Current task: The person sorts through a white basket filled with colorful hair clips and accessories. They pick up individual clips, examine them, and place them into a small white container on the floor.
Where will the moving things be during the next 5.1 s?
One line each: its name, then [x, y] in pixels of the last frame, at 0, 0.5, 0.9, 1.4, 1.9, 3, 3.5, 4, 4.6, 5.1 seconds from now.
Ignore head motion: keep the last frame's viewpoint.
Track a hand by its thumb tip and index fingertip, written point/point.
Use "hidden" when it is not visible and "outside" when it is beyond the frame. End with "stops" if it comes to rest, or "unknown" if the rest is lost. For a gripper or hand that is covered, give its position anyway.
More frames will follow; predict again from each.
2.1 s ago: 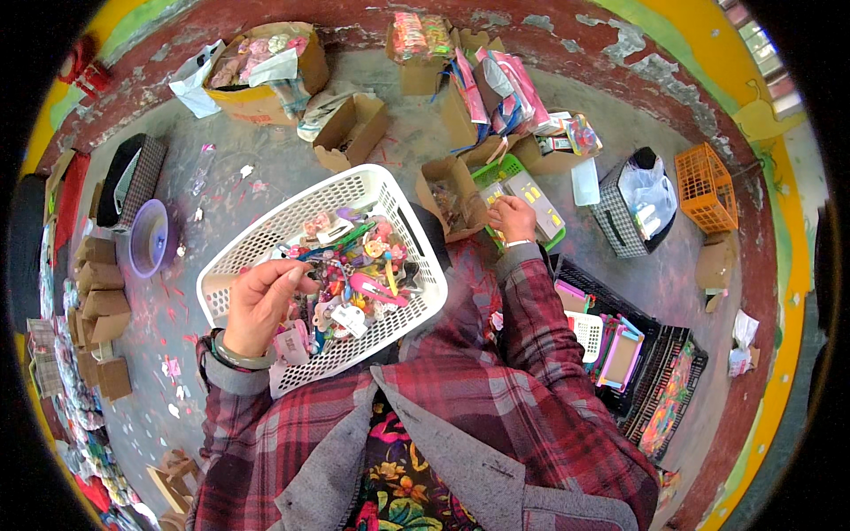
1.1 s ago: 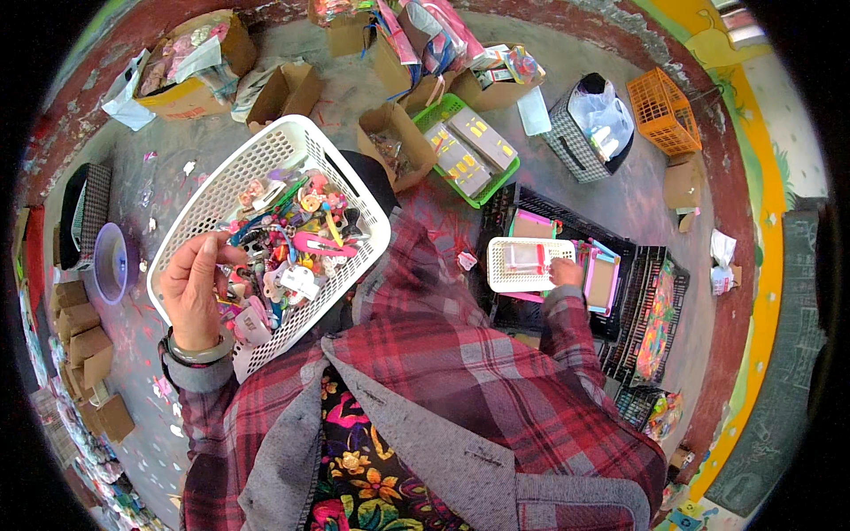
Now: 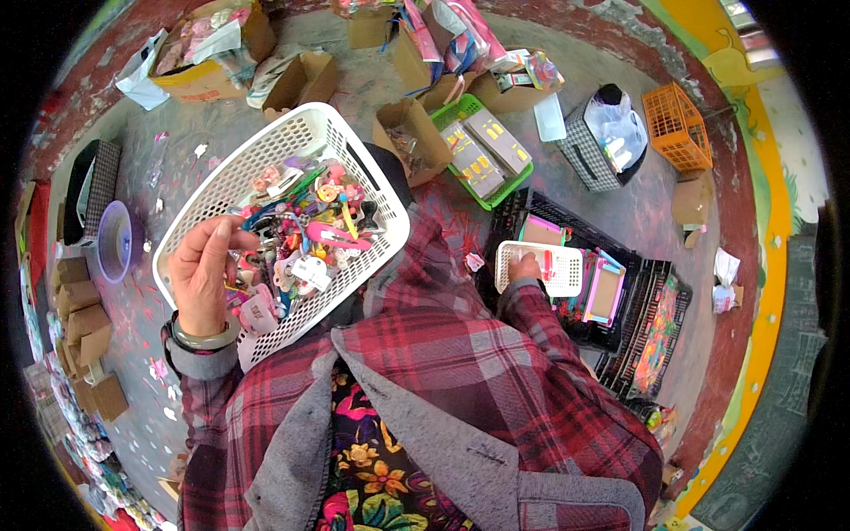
small clear plastic bag with red strip: hidden [527, 260] [543, 256] [566, 184] [212, 144] [249, 211] [238, 212] [248, 191] [261, 216] [258, 222]
left hand: [220, 226]/[235, 220] [222, 223]/[237, 220] [220, 227]/[237, 221] [225, 229]/[240, 223] [213, 235]/[216, 186] [241, 220]/[256, 211] [217, 228]/[206, 205] [236, 224]/[214, 196] [262, 235]/[274, 215] [250, 234]/[266, 222]
right hand: [513, 259]/[526, 260] [518, 261]/[520, 261] [546, 263]/[549, 264] [581, 191]/[579, 187] [276, 136]/[271, 130] [258, 189]/[259, 191] [250, 173]/[245, 187] [265, 184]/[258, 178] [267, 218]/[268, 211] [265, 218]/[268, 214]

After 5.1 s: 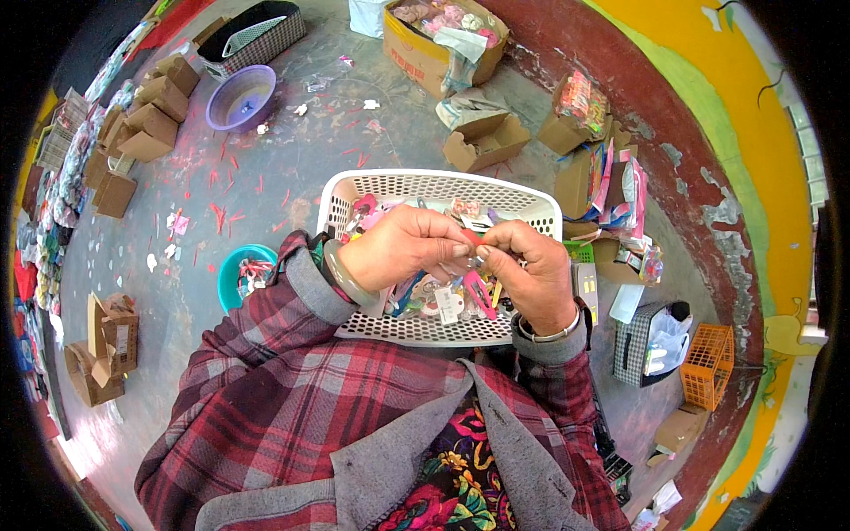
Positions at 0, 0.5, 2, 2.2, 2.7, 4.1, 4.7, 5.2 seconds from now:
small clear plastic bag with red strip: [473, 246] [471, 240] [473, 268] [473, 265] [471, 251] [467, 232] [390, 160] [380, 144]
left hand: [461, 248]/[475, 251] [465, 248]/[472, 249] [461, 281]/[488, 264] [459, 282]/[487, 262] [458, 263]/[472, 246] [449, 239]/[463, 232] [379, 165]/[399, 149] [358, 150]/[374, 130]
right hand: [483, 250]/[486, 249] [480, 244]/[483, 243] [472, 262]/[475, 250] [472, 260]/[480, 250] [484, 253]/[489, 245] [479, 241]/[483, 241] [502, 241]/[500, 229] [441, 279]/[437, 276]

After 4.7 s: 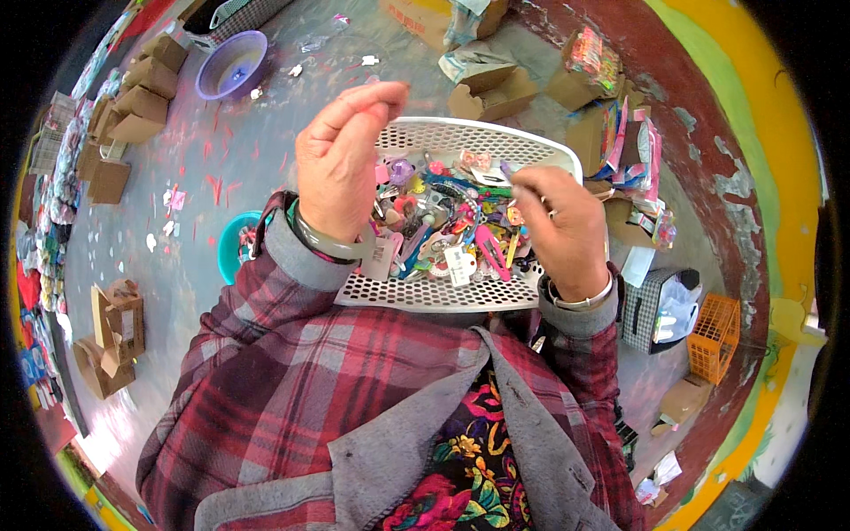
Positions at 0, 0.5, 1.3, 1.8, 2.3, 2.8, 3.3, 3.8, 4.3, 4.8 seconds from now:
small clear plastic bag with red strip: [392, 106] [380, 89] [402, 101] [412, 104] [417, 111] [458, 158] [462, 171] [457, 167] [465, 165] [476, 193]
purple hair clip with pale bead: hidden hidden hidden hidden [466, 216] [514, 197] [506, 176] [476, 186] [473, 189] [488, 201]
left hand: [379, 112]/[402, 94] [354, 96]/[373, 74] [376, 104]/[396, 85] [382, 107]/[403, 90] [391, 112]/[414, 96] [443, 155]/[470, 150] [461, 174]/[482, 167] [453, 170]/[474, 164] [457, 168]/[478, 167] [473, 196]/[485, 204]
right hand: [520, 196]/[517, 184] [452, 237]/[447, 234] [519, 218]/[514, 211] [429, 261]/[427, 252] [494, 199]/[484, 191] [551, 188]/[545, 173] [541, 195]/[547, 180] [506, 240]/[498, 219] [500, 240]/[493, 219] [516, 197]/[519, 185]

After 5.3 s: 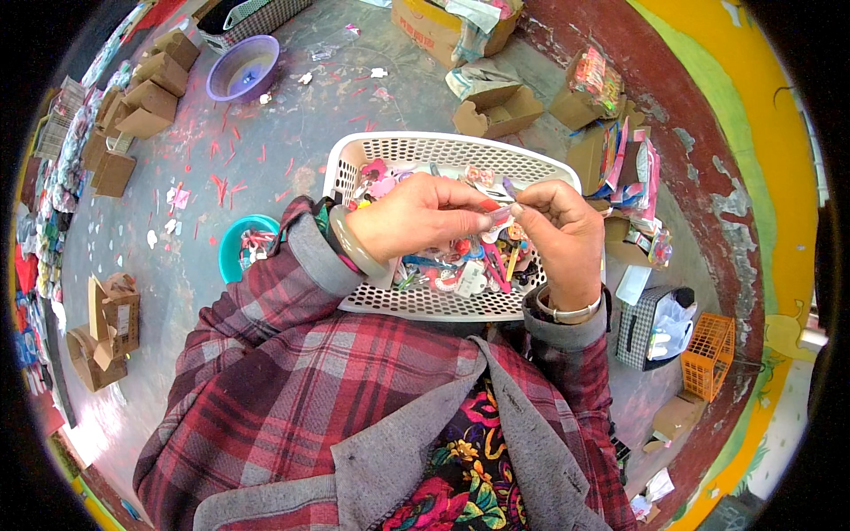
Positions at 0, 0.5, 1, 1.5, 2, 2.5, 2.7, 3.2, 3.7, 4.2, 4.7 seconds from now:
small clear plastic bag with red strip: [490, 212] [491, 221] [485, 221] [478, 226] [478, 237] [487, 226] [488, 225] [479, 227] [479, 223] [476, 199] [458, 184]
purple hair clip with pale bead: [499, 216] [496, 226] [485, 229] [476, 234] [478, 237] [484, 234] [484, 231] [477, 235] [476, 231] [469, 202] [460, 188]
left hand: [482, 224]/[497, 216] [469, 250]/[494, 222] [474, 248]/[487, 234] [475, 245]/[481, 241] [467, 258]/[481, 247] [471, 249]/[482, 242] [468, 252]/[481, 244] [471, 250]/[482, 242] [472, 245]/[480, 243] [470, 212]/[477, 209] [463, 167]/[476, 167]
right hand: [516, 211]/[520, 203] [529, 216]/[532, 207] [507, 226]/[507, 219] [489, 231]/[485, 223] [502, 232]/[496, 230] [505, 227]/[499, 224] [508, 223]/[501, 220] [491, 232]/[486, 227] [493, 229]/[494, 221] [499, 210]/[502, 192] [463, 223]/[451, 226]

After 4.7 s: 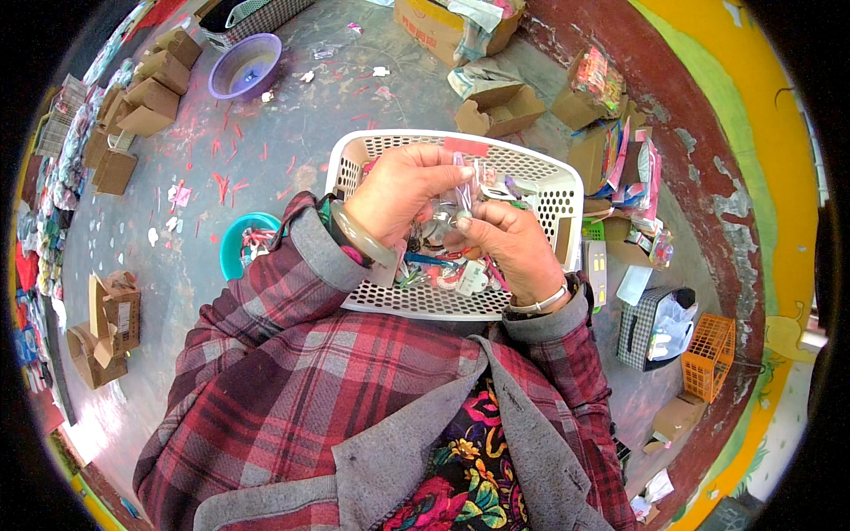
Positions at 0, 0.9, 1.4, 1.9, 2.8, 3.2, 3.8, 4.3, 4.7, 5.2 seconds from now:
small clear plastic bag with red strip: [461, 182] [480, 191] [487, 199] stops
purple hair clip with pale bead: [462, 186] [476, 198] [480, 205] stops
left hand: [465, 165]/[478, 165] [470, 178]/[485, 181] [478, 194]/[493, 192] [478, 193]/[493, 191] [471, 185]/[490, 187] stops
right hand: [465, 221]/[453, 224] [496, 196]/[491, 184] [518, 196]/[507, 195] [504, 204]/[500, 196] stops

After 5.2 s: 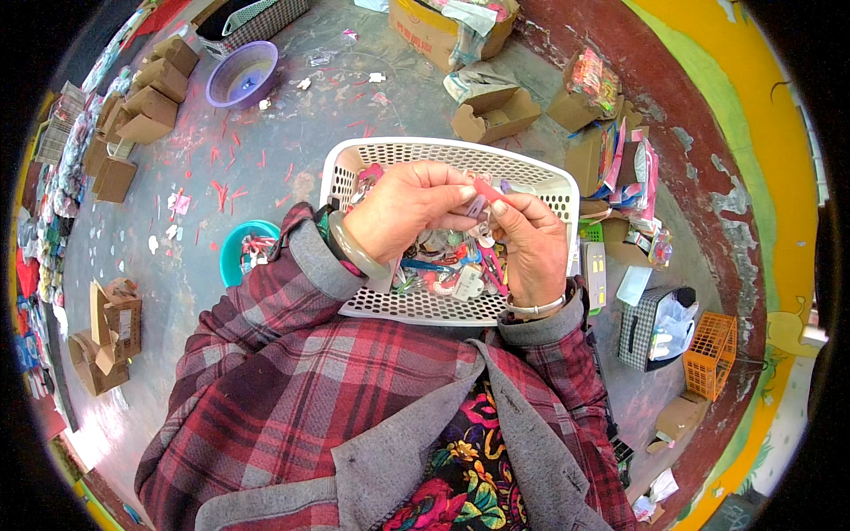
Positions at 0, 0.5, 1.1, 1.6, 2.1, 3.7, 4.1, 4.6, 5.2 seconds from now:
small clear plastic bag with red strip: [481, 203] [479, 192] [465, 191] [464, 196] [466, 197] [473, 200] stops
left hand: [466, 189]/[483, 190] [463, 191]/[474, 183] [453, 201]/[474, 185] [450, 206]/[467, 191] [451, 205]/[466, 194] [459, 206]/[475, 193] [462, 211]/[474, 201] stops
right hand: [502, 207]/[495, 203] [516, 200]/[517, 189] [469, 201]/[481, 177] [474, 206]/[484, 201] [472, 211]/[483, 202] [478, 207]/[488, 195] [484, 206]/[490, 200] [480, 209]/[487, 206] [478, 210]/[486, 197]

